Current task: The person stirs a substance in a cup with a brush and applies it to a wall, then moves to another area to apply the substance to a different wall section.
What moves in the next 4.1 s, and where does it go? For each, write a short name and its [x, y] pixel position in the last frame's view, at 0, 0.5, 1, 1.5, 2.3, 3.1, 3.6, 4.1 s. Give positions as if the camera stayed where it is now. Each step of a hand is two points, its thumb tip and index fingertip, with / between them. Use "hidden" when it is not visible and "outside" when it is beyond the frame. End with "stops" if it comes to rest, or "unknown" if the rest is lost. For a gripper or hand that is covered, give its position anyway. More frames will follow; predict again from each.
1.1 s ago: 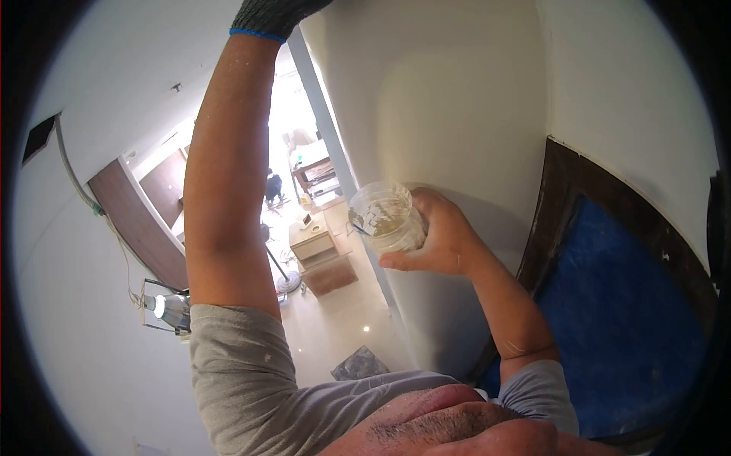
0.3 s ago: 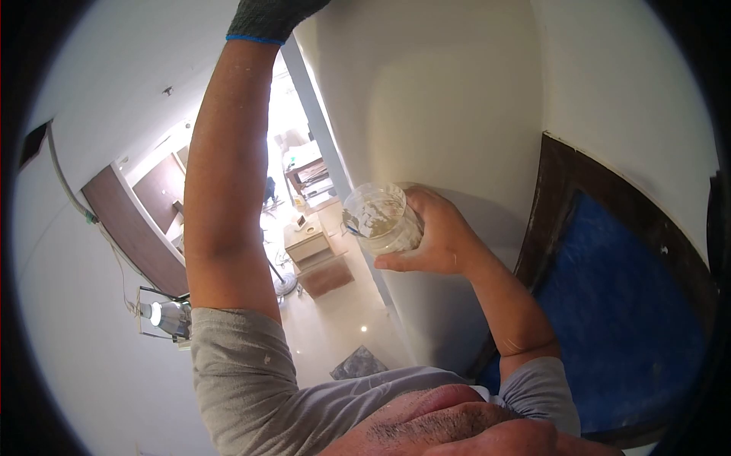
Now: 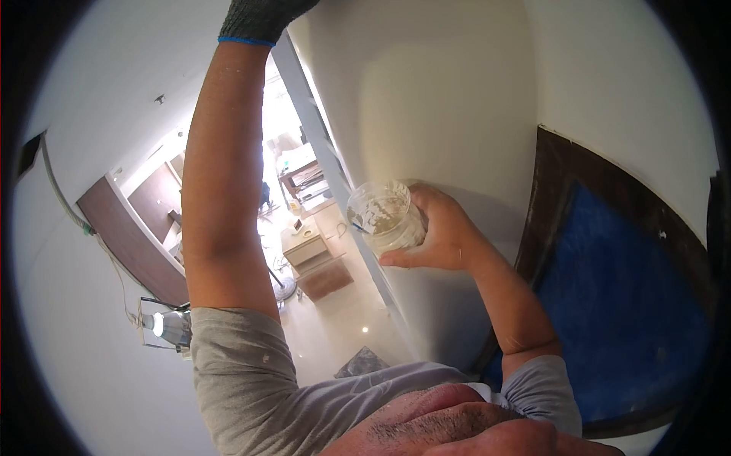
clear plastic cup of paste: [386, 217] [387, 214] [386, 216] [389, 216] [302, 246] [370, 220] [373, 224] [373, 225]
left hand: outside outside outside [223, 23]/[214, 2] [330, 283]/[282, 238] [378, 255]/[357, 206] [342, 226]/[360, 206] [341, 225]/[360, 205]
right hand: [386, 261]/[391, 206] [384, 260]/[389, 206] [383, 259]/[387, 205] [381, 257]/[388, 202] [340, 100]/[406, 44] [338, 39]/outside [338, 38]/outside [339, 38]/outside

